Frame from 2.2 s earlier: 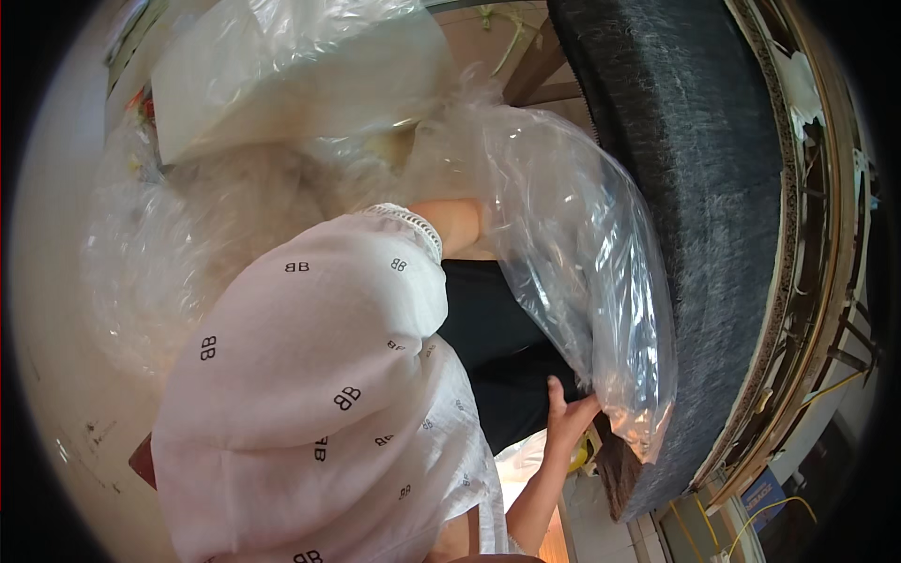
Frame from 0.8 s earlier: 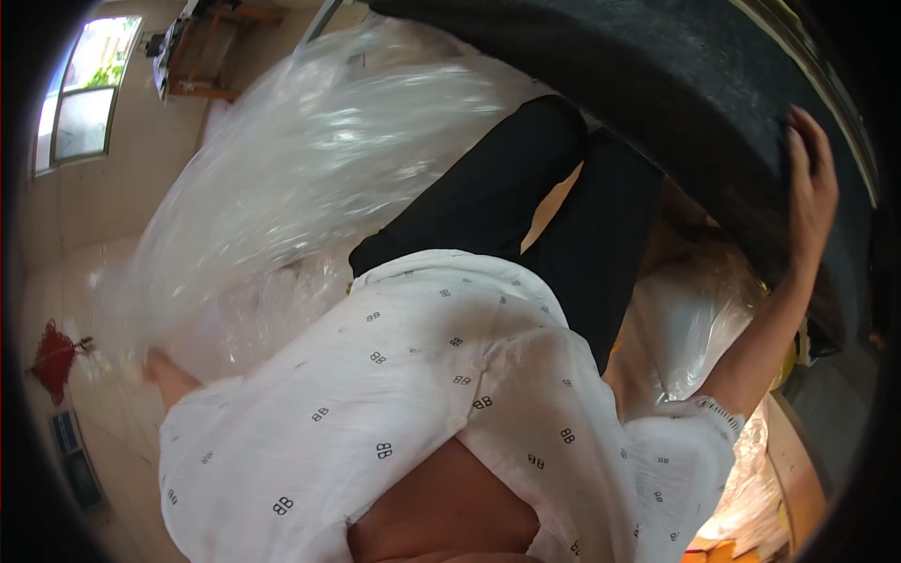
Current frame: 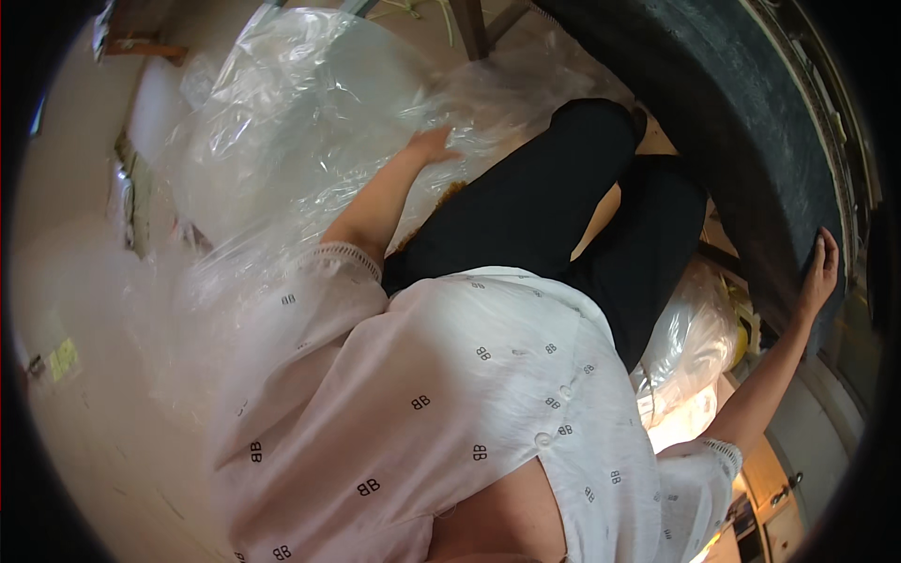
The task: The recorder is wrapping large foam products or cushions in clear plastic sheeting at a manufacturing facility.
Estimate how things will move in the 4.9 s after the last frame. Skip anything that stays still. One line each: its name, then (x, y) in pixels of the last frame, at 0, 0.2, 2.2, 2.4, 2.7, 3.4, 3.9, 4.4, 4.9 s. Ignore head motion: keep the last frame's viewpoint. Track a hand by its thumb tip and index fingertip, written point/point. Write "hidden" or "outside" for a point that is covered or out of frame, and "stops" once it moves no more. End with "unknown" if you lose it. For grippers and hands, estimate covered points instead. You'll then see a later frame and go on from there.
large clear plastic bag: (296, 204) (308, 189) hidden hidden hidden hidden hidden hidden (215, 340)
clear plastic sheet: hidden hidden (670, 352) (713, 371) (730, 239) (648, 174) (672, 146) (649, 134) (661, 106)
left hand: (452, 163)/(439, 133) (382, 249)/(372, 226) (765, 299)/(769, 290) (731, 401)/(765, 372) (834, 219)/(819, 208) outside outside outside outside
right hand: (822, 239)/(822, 227) (823, 245)/(825, 236) (726, 390)/(723, 387) (794, 391)/(790, 387) unknown

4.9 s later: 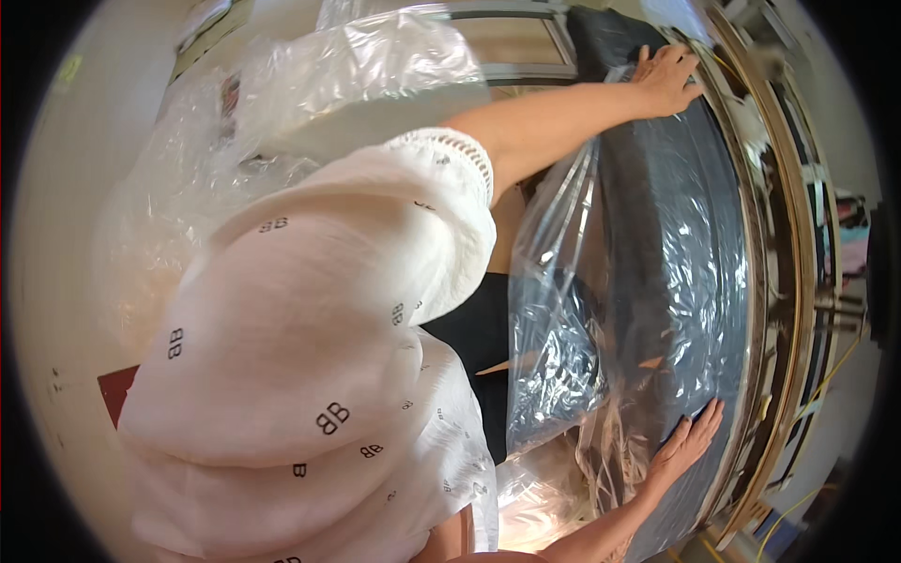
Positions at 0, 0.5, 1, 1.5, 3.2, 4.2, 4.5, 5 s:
clear plastic sheet: (619, 303) (636, 302) (646, 295) (667, 323) stops
clear plastic sheet: (359, 77) (347, 88) (327, 67) (319, 68) (561, 508) (631, 423) (631, 369) (617, 326)
left hand: (690, 93)/(684, 66) (449, 73)/(439, 71) (405, 65)/(411, 70) (421, 117)/(415, 122) (681, 462)/(688, 454) (646, 249)/(660, 250) (615, 112)/(619, 107) (630, 110)/(624, 111)
right hand: (700, 428)/(720, 410) (714, 416)/(733, 402) (751, 386)/(759, 375) (477, 108)/(467, 115) outside (666, 538)/(666, 531) (660, 551)/(656, 549) (659, 533)/(651, 536)

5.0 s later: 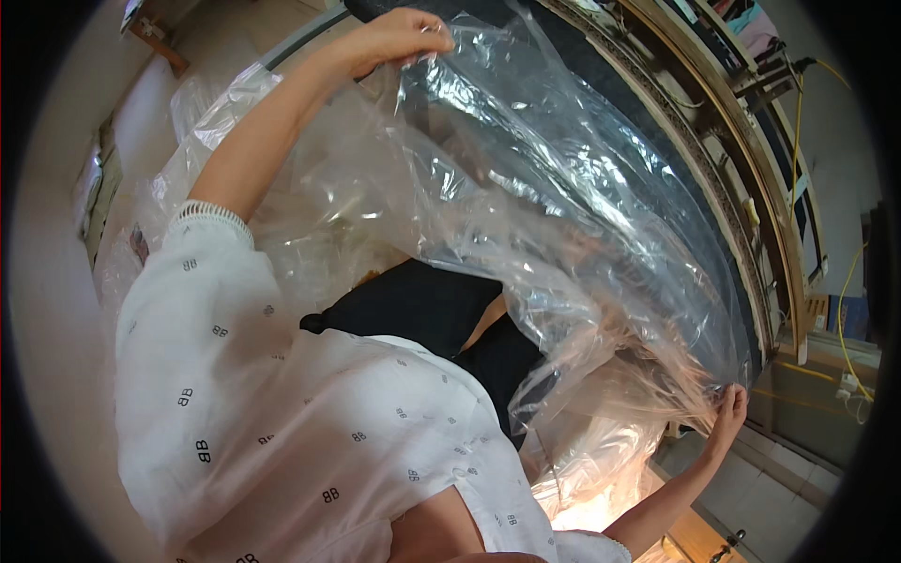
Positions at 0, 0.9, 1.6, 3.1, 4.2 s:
clear plastic sheet: (612, 225) (612, 225) (612, 225) (587, 296) (593, 273)
clear plastic sheet: (535, 225) (542, 220) (527, 218) (611, 288) (625, 256)
left hand: (444, 47)/(442, 51) (513, 20)/(504, 15) (458, 25)/(455, 22) outside outside
right hand: (733, 386)/(727, 394) (727, 376)/(722, 384) (730, 386)/(728, 388) (731, 426)/(728, 420) (805, 379)/(803, 374)

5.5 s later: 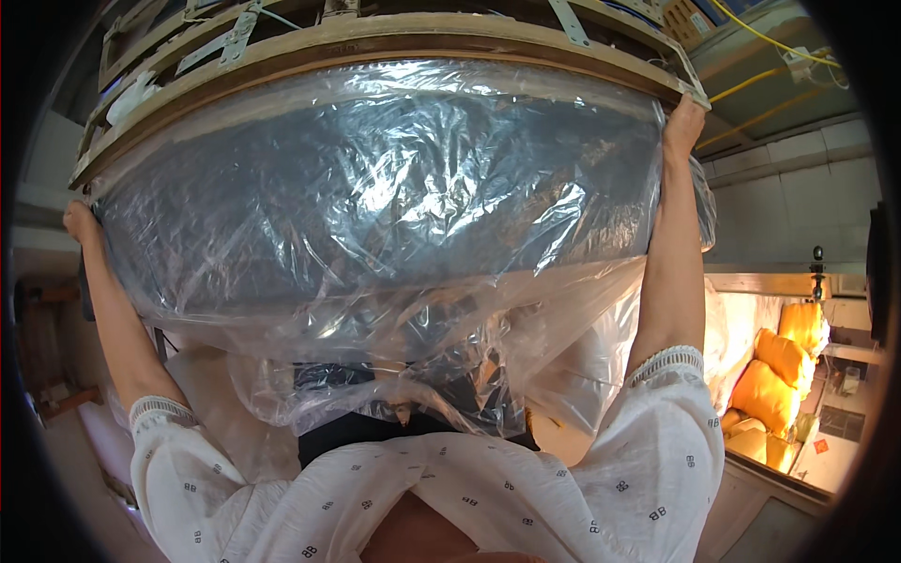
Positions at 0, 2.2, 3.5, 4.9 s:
clear plastic sheet: (408, 239) (398, 338) (352, 231) (268, 240)
clear plastic sheet: (401, 225) (562, 325) (305, 288) (240, 299)
left hand: (75, 202)/(82, 202) (107, 234)/(104, 234) (94, 252)/(97, 254) (113, 195)/(110, 193)
right hand: (680, 89)/(677, 103) (819, 246)/(815, 239) (681, 146)/(682, 125) (388, 176)/(369, 166)

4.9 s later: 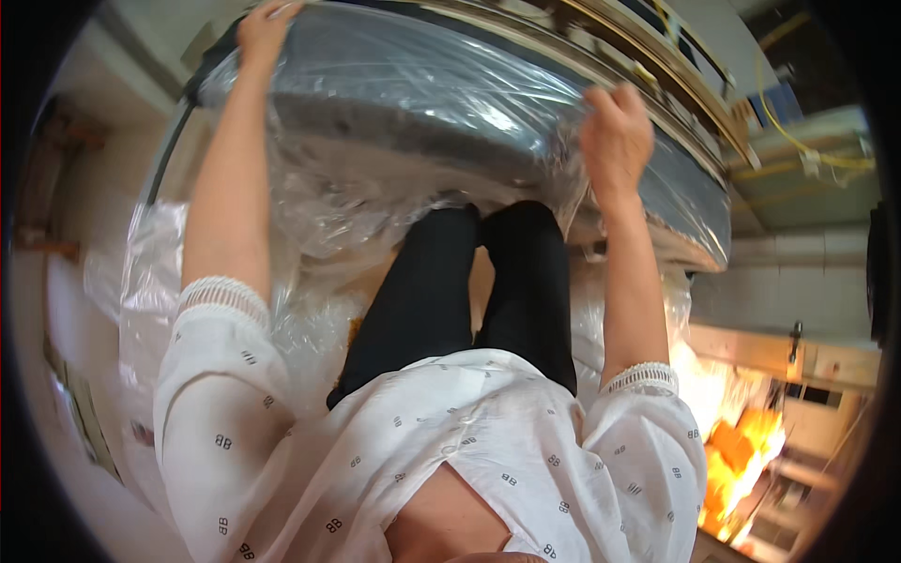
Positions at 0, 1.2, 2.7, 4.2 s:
clear plastic sheet: (450, 120) (602, 196) (593, 173) (545, 155)
clear plastic sheet: (401, 148) (581, 226) (589, 183) (539, 169)
left hand: (302, 3)/(289, 4) (271, 8)/(259, 10) (119, 117)/(122, 111) outside/(214, 2)
right hand: (603, 120)/(597, 109) (731, 316)/(720, 323) (724, 178)/(722, 175) (720, 171)/(717, 177)

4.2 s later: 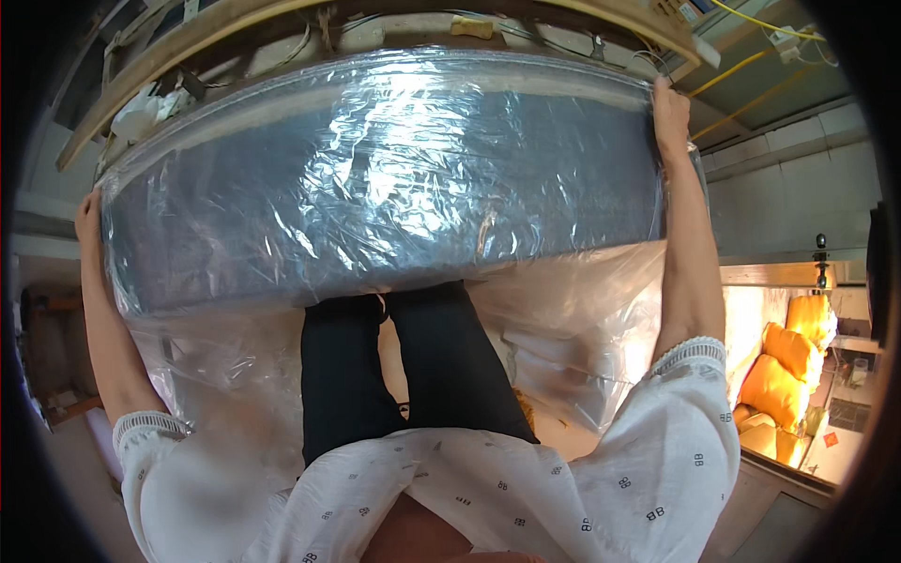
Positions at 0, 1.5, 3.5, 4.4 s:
clear plastic sheet: (401, 197) (363, 388) (322, 319) (378, 333)
clear plastic sheet: (401, 218) (406, 378) (294, 361) (367, 393)
left hand: (83, 193)/(83, 197) (35, 320)/(33, 303) (110, 213)/(115, 215) (127, 204)/(126, 195)
right hand: (658, 89)/(658, 98) (614, 384)/(615, 380) (325, 376)/(293, 365) (648, 321)/(642, 307)

